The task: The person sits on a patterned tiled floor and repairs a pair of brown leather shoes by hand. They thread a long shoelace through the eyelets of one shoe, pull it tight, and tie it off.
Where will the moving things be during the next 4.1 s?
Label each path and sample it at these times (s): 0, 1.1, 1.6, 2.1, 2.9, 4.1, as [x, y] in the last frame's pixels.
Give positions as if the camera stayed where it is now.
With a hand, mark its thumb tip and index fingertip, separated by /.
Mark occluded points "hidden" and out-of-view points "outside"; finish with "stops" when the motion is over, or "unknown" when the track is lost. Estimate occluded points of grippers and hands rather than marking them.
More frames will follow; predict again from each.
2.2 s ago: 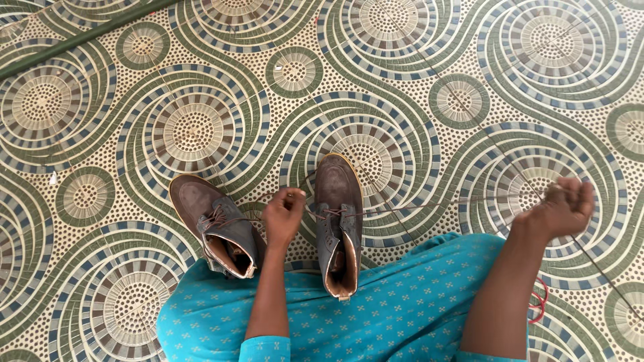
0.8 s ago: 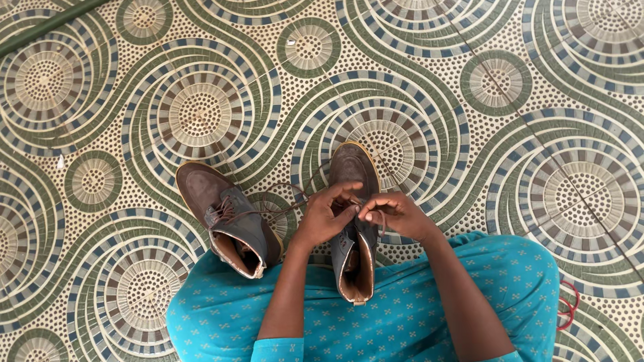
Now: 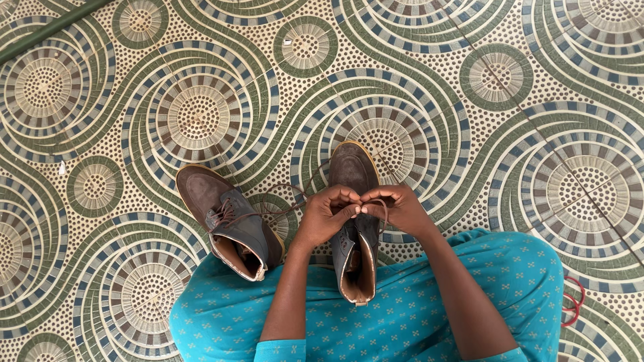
long brown shoelace: [361, 208] [348, 211] [347, 213] [352, 209] [358, 205] [345, 203]
left hand: [359, 207]/[358, 199] [334, 221]/[334, 211] [336, 225]/[337, 216] [325, 199]/[330, 197] [358, 206]/[362, 200] [337, 192]/[343, 185]
right hand: [365, 210]/[361, 200] [350, 224]/[352, 219] [349, 225]/[347, 218] [386, 188]/[377, 179] [355, 215]/[354, 203] [350, 220]/[346, 205]

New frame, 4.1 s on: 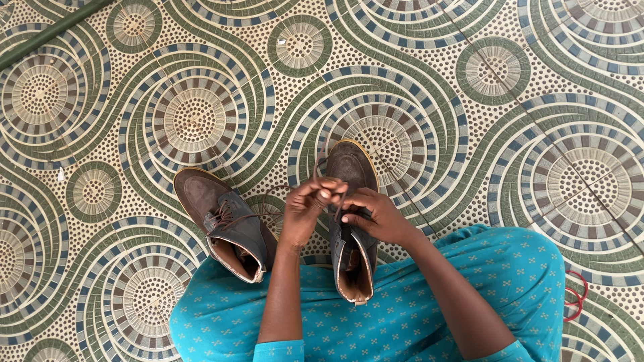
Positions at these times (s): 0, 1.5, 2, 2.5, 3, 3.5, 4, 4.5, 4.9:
left hand: [328, 192]/[334, 185] [277, 177]/[280, 172] [283, 183]/[251, 178] [331, 223]/[328, 217] [333, 227]/[330, 220] [328, 224]/[325, 226] [320, 189]/[316, 178] [315, 199]/[322, 183] [343, 203]/[341, 180]
right hand: [343, 220]/[339, 205] [361, 211]/[357, 207] [360, 215]/[354, 211] [361, 210]/[354, 205] [358, 212]/[358, 207] [358, 211]/[357, 206] [360, 206]/[359, 203] [367, 198]/[364, 194] [352, 216]/[346, 203]

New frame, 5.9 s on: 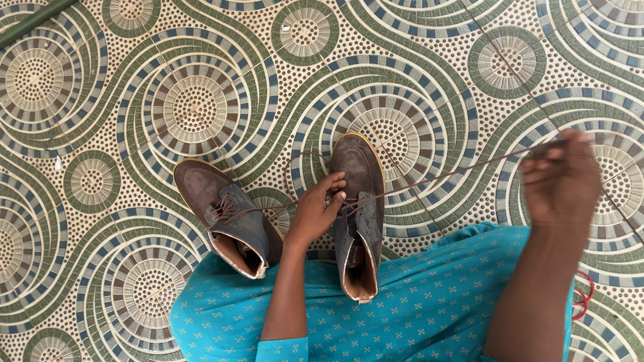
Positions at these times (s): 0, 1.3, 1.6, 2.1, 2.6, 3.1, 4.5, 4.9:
long brown shoelace: [387, 194] [362, 197] [361, 193] [360, 195] [356, 191] stops
left hand: [344, 194]/[342, 174] [358, 205]/[364, 190] [353, 195]/[357, 188] [361, 208]/[361, 193] [345, 212]/[348, 206] [345, 217]/[346, 210] [355, 216]/[351, 216] [352, 215]/[352, 211]
right hand: [587, 140]/[567, 146] [364, 208]/[364, 202] [373, 198]/[371, 192] [366, 203]/[363, 197] [364, 225]/[355, 217] [366, 226]/[359, 218] [375, 218]/[369, 213] [372, 221]/[366, 215]

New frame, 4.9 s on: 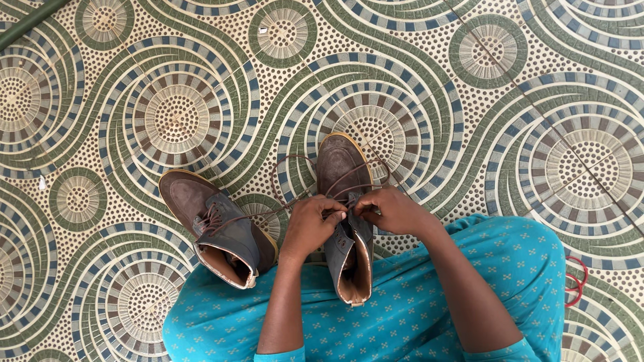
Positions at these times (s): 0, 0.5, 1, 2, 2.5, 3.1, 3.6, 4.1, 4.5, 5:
left hand: [343, 214]/[343, 210] [340, 210]/[341, 208] [345, 210]/[341, 207] [344, 214]/[341, 212] [346, 217]/[345, 214] [350, 211]/[347, 212] [349, 213]/[347, 210] [351, 216]/[347, 212] [352, 217]/[347, 213] [326, 186]/[324, 182]
right hand: [364, 218]/[358, 213] [348, 232]/[361, 221] [378, 231]/[365, 222] [386, 230]/[366, 228] [384, 228]/[365, 227] [384, 228]/[367, 227] [387, 229]/[366, 227] [374, 218]/[367, 212] [360, 222]/[359, 214] [391, 213]/[392, 212]

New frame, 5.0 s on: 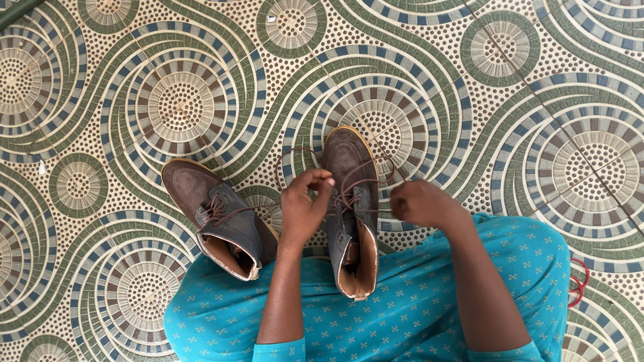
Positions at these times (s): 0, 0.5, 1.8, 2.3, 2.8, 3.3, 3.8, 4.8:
brown leather ankle boot: [352, 210] [352, 210] [352, 210] [352, 210] [352, 210] [352, 210] [351, 210] [344, 171]
long brown shoelace: [353, 196] [368, 202] [368, 205] [372, 203] [365, 206] [349, 203] [348, 202] [343, 167]
left hand: [332, 181]/[330, 177] [329, 192]/[324, 186] [330, 194]/[324, 188] [329, 192]/[328, 190] [332, 216]/[329, 207] [331, 219]/[324, 217] [332, 213]/[324, 212] [317, 186]/[314, 189]
right hand: [396, 210]/[397, 208] [469, 187]/[467, 181] [462, 184]/[461, 176] [490, 173]/[490, 167] [421, 183]/[419, 168] [378, 222]/[375, 214] [376, 222]/[378, 215] [380, 191]/[383, 190]

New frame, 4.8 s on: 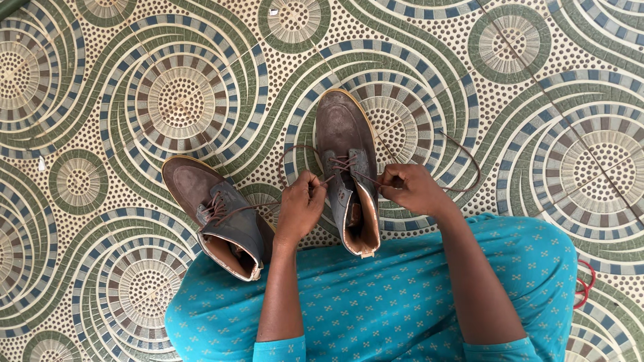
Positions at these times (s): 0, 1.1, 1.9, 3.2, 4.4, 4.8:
long brown shoelace: [346, 167] [366, 165] hidden [368, 165] [360, 167] [361, 166]
left hand: [320, 186]/[317, 189] [331, 179]/[333, 174] [351, 213]/[346, 176] [321, 194]/[327, 186] [325, 191]/[331, 186] [330, 188]/[334, 183]
right hand: [383, 191]/[387, 190] [483, 141]/[489, 133] unknown

